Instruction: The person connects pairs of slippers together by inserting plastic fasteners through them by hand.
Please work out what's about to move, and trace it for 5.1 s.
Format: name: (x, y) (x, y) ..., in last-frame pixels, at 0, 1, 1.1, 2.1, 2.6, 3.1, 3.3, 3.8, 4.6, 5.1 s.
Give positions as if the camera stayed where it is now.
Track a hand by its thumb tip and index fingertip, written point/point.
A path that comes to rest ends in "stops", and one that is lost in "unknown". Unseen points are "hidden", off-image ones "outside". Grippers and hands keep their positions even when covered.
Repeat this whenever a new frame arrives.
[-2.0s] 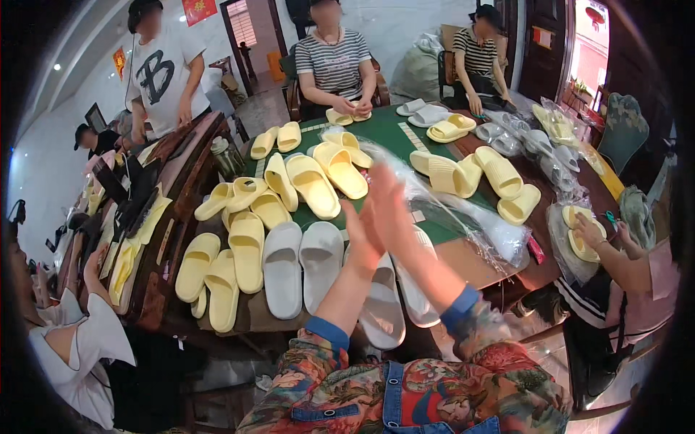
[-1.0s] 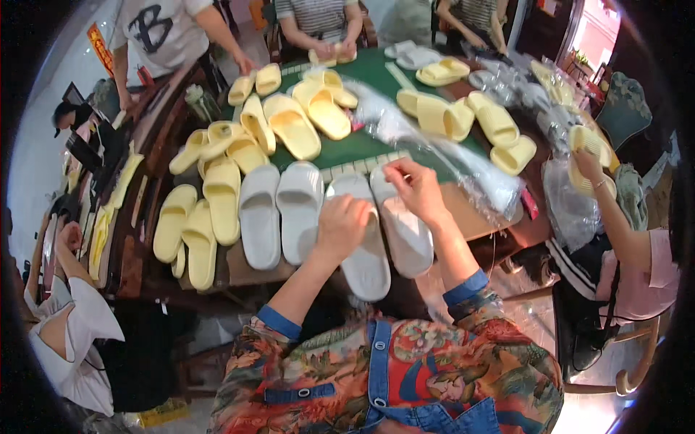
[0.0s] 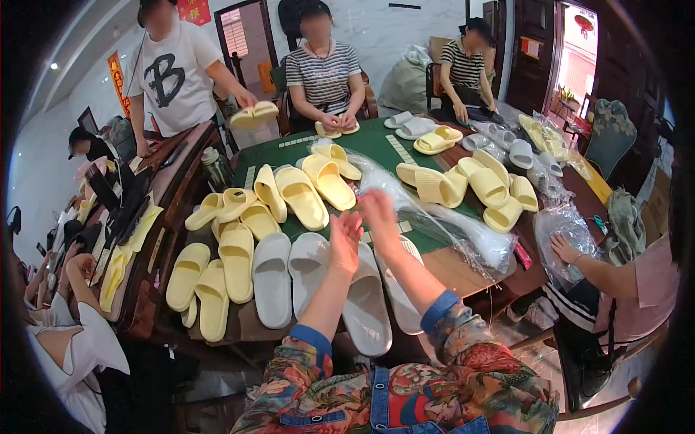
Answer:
left hand: (336, 216)/(350, 212) (366, 247)/(366, 243) (365, 247)/(364, 242) (371, 248)/(369, 247) (374, 248)/(374, 249) (371, 248)/(371, 249) (370, 246)/(370, 247) (367, 245)/(366, 245) stops
right hand: (372, 197)/(371, 190) (368, 250)/(365, 238) (369, 252)/(367, 240) (375, 244)/(376, 243) (373, 238)/(374, 240) (374, 240)/(376, 242) (374, 240)/(374, 241) (375, 240)/(378, 240) (370, 250)/(372, 246) (366, 252)/(367, 248)

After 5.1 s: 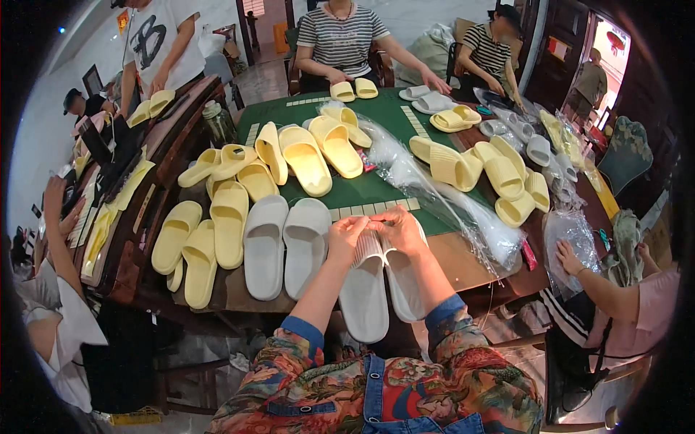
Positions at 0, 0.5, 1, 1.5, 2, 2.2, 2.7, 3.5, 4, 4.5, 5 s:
gray slipper: (364, 289) (364, 289) (364, 289) (364, 289) (364, 289) (364, 289) (364, 289) (364, 289) (354, 261) (303, 259) (228, 249)
gray slipper: (405, 276) (405, 276) (405, 276) (405, 276) (405, 276) (405, 276) (405, 276) (405, 276) (397, 272) (342, 284) (278, 264)
left hand: (365, 219)/(366, 220) (361, 219)/(363, 221) (349, 213)/(351, 217) (363, 218)/(363, 222) (359, 219)/(361, 221) (367, 224)/(366, 220) (364, 222)/(363, 221) (362, 265)/(357, 266) (384, 248)/(371, 242) (328, 265)/(325, 243) (254, 253)/(251, 243)
right hand: (369, 226)/(371, 222) (369, 224)/(371, 220) (372, 223)/(373, 223) (370, 225)/(370, 221) (371, 225)/(371, 222) (375, 216)/(376, 212) (369, 227)/(370, 224) (382, 212)/(383, 210) (392, 199)/(391, 198) (383, 231)/(384, 230) (389, 230)/(391, 229)

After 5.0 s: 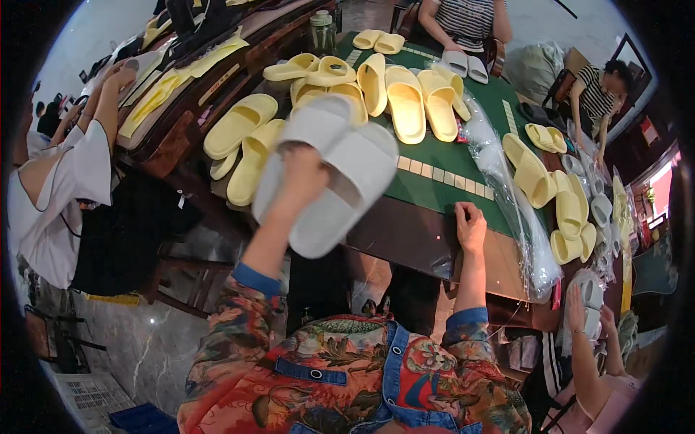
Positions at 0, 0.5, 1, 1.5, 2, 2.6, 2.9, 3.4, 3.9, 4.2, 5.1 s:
gray slipper: (299, 155) (250, 126) stops
gray slipper: (345, 190) (294, 130) (304, 128) stops
yellow slipper: (529, 169) (529, 169) (529, 169) (529, 169) (529, 169) (573, 193) (602, 164) (492, 118) (408, 186) (370, 237) (349, 286)
yellow slipper: (548, 187) (548, 187) (548, 187) (548, 187) (548, 187) (542, 187) (561, 157) (462, 224) (431, 247) (431, 247) (437, 228)
left hand: (323, 170)/(324, 158) (277, 122)/(262, 115) (324, 175)/(316, 157) (393, 215)/(391, 191) (398, 218)/(394, 193) (398, 218)/(394, 193) (396, 217)/(392, 193) (388, 197)/(390, 183) (360, 201)/(336, 168) (335, 233)/(344, 213) (364, 269)/(390, 236)
right hand: (459, 206)/(460, 206) (456, 206)/(457, 207) (449, 204)/(450, 204) (473, 201)/(470, 200) (532, 193)/(552, 189) (568, 211)/(560, 212) (593, 178)/(587, 166) (502, 191)/(485, 184) (430, 232)/(438, 223) (397, 257)/(413, 223) (413, 256)/(423, 238)

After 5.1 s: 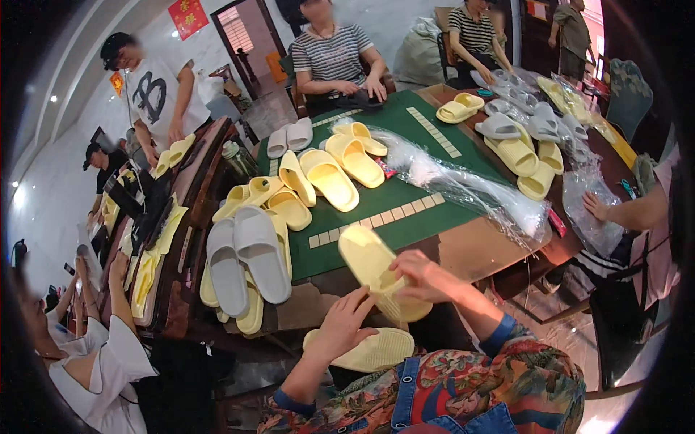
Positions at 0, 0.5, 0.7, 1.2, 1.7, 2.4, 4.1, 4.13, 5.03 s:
yellow slipper: (364, 348) (372, 334) (369, 339) (330, 312) (360, 287) (376, 254) (430, 249) stops
yellow slipper: (382, 272) (405, 266) (407, 267) (386, 250) (401, 251) (353, 237) (362, 299) (364, 300) (382, 268)
left hand: (371, 329)/(372, 293) (392, 347)/(390, 323) (385, 345)/(391, 324) (321, 330)/(305, 320) (370, 321)/(345, 291) (376, 270)/(370, 253) (362, 319)/(370, 293) (366, 324)/(371, 296) (362, 265)/(353, 247)
right hand: (401, 296)/(398, 278) (407, 273)/(409, 259) (409, 273)/(408, 261) (405, 258)/(401, 246) (412, 241)/(410, 226) (385, 268)/(377, 262) (506, 334)/(498, 336) (491, 298)/(479, 293) (418, 232)/(420, 227)

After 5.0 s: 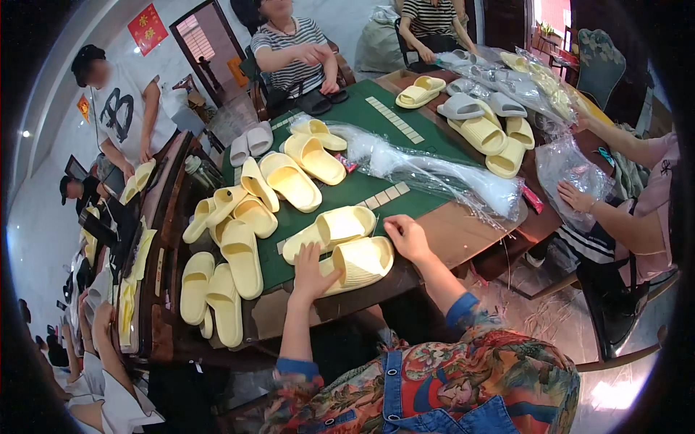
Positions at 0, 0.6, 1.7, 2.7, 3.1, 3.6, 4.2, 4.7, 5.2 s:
yellow slipper: (329, 232) (334, 247) (333, 256) stops
yellow slipper: (352, 266) (373, 248) stops
left hand: (332, 265)/(321, 248) (358, 237)/(345, 239) (342, 248)/(339, 244) (362, 373)/(391, 357) (369, 365)/(400, 346) (370, 374)/(398, 357) (303, 395)/(301, 379) (363, 252)/(346, 239) (352, 248)/(347, 251)

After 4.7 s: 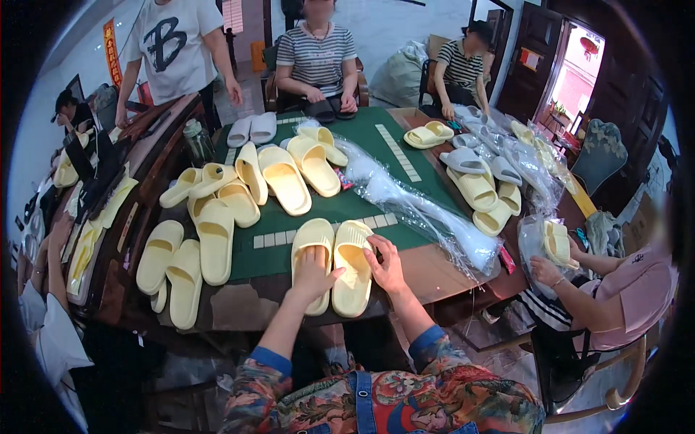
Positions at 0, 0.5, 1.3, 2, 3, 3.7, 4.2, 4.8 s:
yellow slipper: (312, 265) (312, 265) (312, 265) (312, 265) (312, 265) (312, 263) (255, 274) (278, 282)
yellow slipper: (352, 268) (352, 268) (352, 268) (352, 268) (352, 268) (354, 268) (301, 282) (319, 294)
left hand: (339, 269)/(324, 252) (329, 263)/(323, 264) (339, 268)/(335, 269) (336, 280)/(326, 259) (338, 275)/(324, 257) (348, 252)/(330, 243) (284, 274)/(274, 259) (309, 281)/(293, 268)
right hand: (366, 252)/(371, 238) (365, 252)/(371, 239) (344, 272)/(341, 251) (331, 283)/(331, 261) (333, 211)/(339, 208) (379, 216)/(378, 221) (377, 217)/(375, 220) (376, 218)/(373, 223)

